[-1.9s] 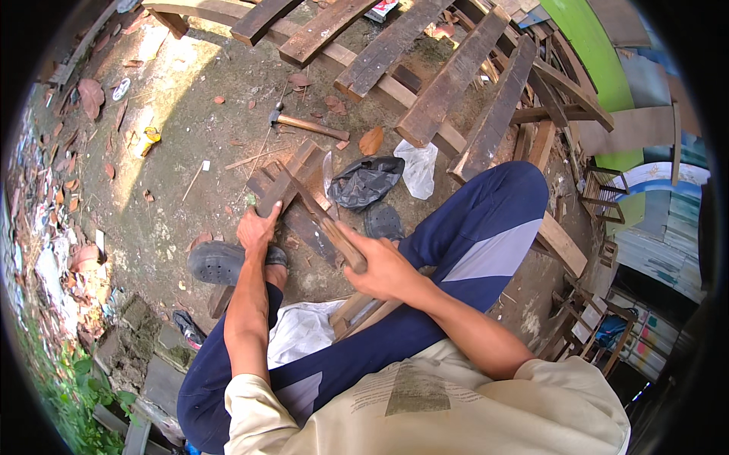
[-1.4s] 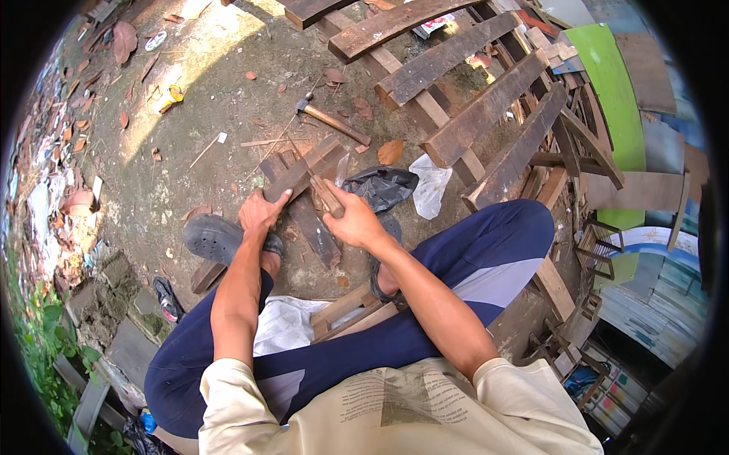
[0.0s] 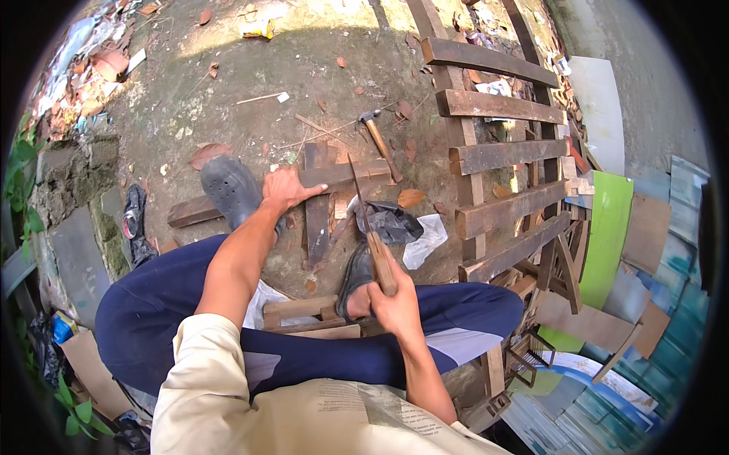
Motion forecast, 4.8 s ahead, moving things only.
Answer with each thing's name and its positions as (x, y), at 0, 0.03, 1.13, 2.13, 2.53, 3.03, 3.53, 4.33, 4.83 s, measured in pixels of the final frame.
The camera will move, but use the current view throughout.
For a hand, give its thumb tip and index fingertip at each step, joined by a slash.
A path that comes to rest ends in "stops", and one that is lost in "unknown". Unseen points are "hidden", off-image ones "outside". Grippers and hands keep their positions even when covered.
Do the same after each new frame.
hand saw with wooden handle: (367, 224) (374, 240) (370, 187) (378, 263) (377, 252) (375, 245) (408, 296) (432, 273) (427, 265)
long dark wooden plank: (290, 189) (292, 188) (307, 176) (301, 176) (305, 174) (304, 172) (303, 174) (286, 170) (286, 170)
left hand: (325, 189)/(292, 174) (326, 189)/(293, 173) (327, 184)/(295, 170) (317, 181)/(285, 169) (319, 178)/(287, 168) (318, 178)/(286, 168) (322, 177)/(290, 168) (364, 208)/(366, 181) (359, 209)/(363, 188)
right hand: (370, 276)/(378, 235) (376, 287)/(383, 246) (361, 231)/(379, 200) (369, 322)/(388, 272) (371, 306)/(389, 259) (365, 299)/(383, 258) (406, 366)/(428, 315) (425, 341)/(445, 308) (421, 329)/(439, 298)

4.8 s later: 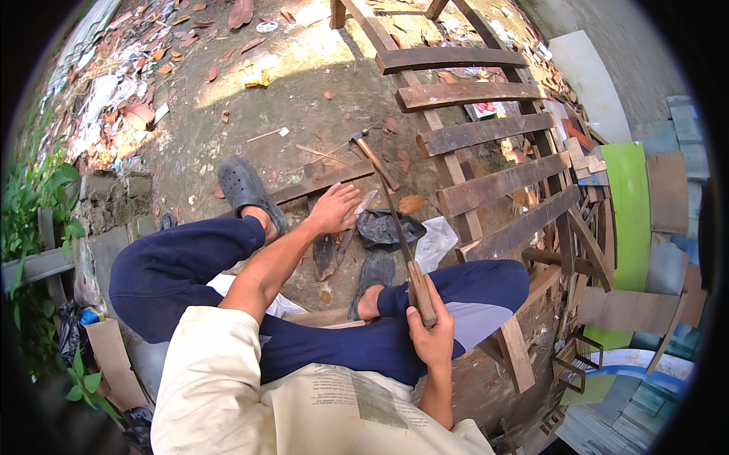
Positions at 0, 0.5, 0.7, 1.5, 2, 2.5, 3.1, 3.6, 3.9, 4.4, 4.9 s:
hand saw with wooden handle: (404, 243) (401, 234) (407, 235) (417, 234) (416, 235) (415, 236) (415, 236) (414, 235) (414, 237) (414, 237) (369, 229)
long dark wooden plank: (287, 193) (275, 193) (271, 197) (286, 203) (295, 209) (297, 220) (297, 220) (295, 207) (295, 206) (286, 195) (282, 199)
left hand: (355, 219)/(357, 201) (278, 200)/(274, 177) (279, 180)/(269, 175) (322, 201)/(299, 184) (316, 220)/(294, 194) (317, 232)/(301, 205) (325, 230)/(310, 201) (322, 199)/(306, 174) (316, 214)/(306, 188) (307, 189)/(299, 178) (314, 191)/(302, 179)
right hand: (410, 308)/(425, 276) (405, 281)/(417, 252) (404, 278)/(419, 250) (411, 275)/(427, 251) (412, 273)/(428, 249) (412, 273)/(428, 249) (411, 274)/(427, 251) (409, 275)/(424, 251) (410, 275)/(426, 253) (409, 275)/(424, 252) (379, 278)/(391, 246)

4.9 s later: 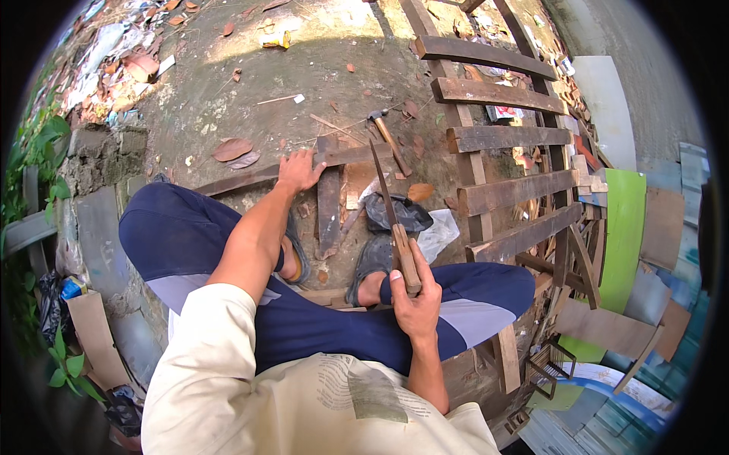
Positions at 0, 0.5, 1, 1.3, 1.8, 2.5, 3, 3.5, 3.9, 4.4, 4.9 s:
hand saw with wooden handle: (393, 218) (394, 212) (415, 209) (420, 200) (405, 165) (411, 176) (423, 209) (391, 194) (374, 161) (385, 160) (430, 178)
right hand: (397, 271)/(414, 239) (400, 267)/(416, 232) (399, 279)/(417, 241) (394, 276)/(413, 238) (379, 204)/(392, 182) (372, 214)/(388, 190) (398, 273)/(420, 235) (370, 257)/(389, 228) (354, 188)/(373, 169) (345, 185)/(362, 170) (393, 221)/(411, 196)

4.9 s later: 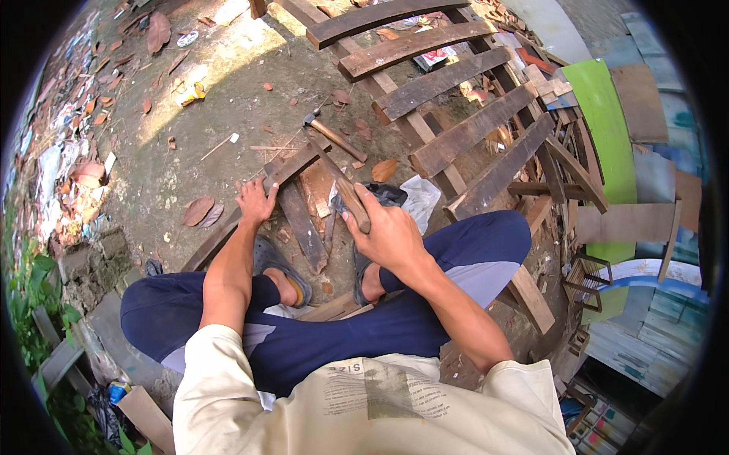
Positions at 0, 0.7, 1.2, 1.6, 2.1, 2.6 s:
hand saw with wooden handle: (339, 180) (375, 144) stops
long dark wooden plank: (254, 199) (258, 200) (256, 203) (257, 203) (253, 208) (254, 222)
machete with wooden handle: (331, 205) (331, 205) (331, 205) (331, 196) (338, 196) (394, 234)
left hand: (275, 185)/(259, 178) (283, 202)/(261, 181) (274, 206)/(259, 182) (277, 211)/(263, 186) (261, 213)/(259, 197) (267, 228)/(261, 206)
right hand: (350, 221)/(358, 189) (405, 195)/(392, 168) (350, 205)/(357, 204) (324, 244)/(336, 246) (334, 222)/(345, 220) (386, 197)/(387, 185)

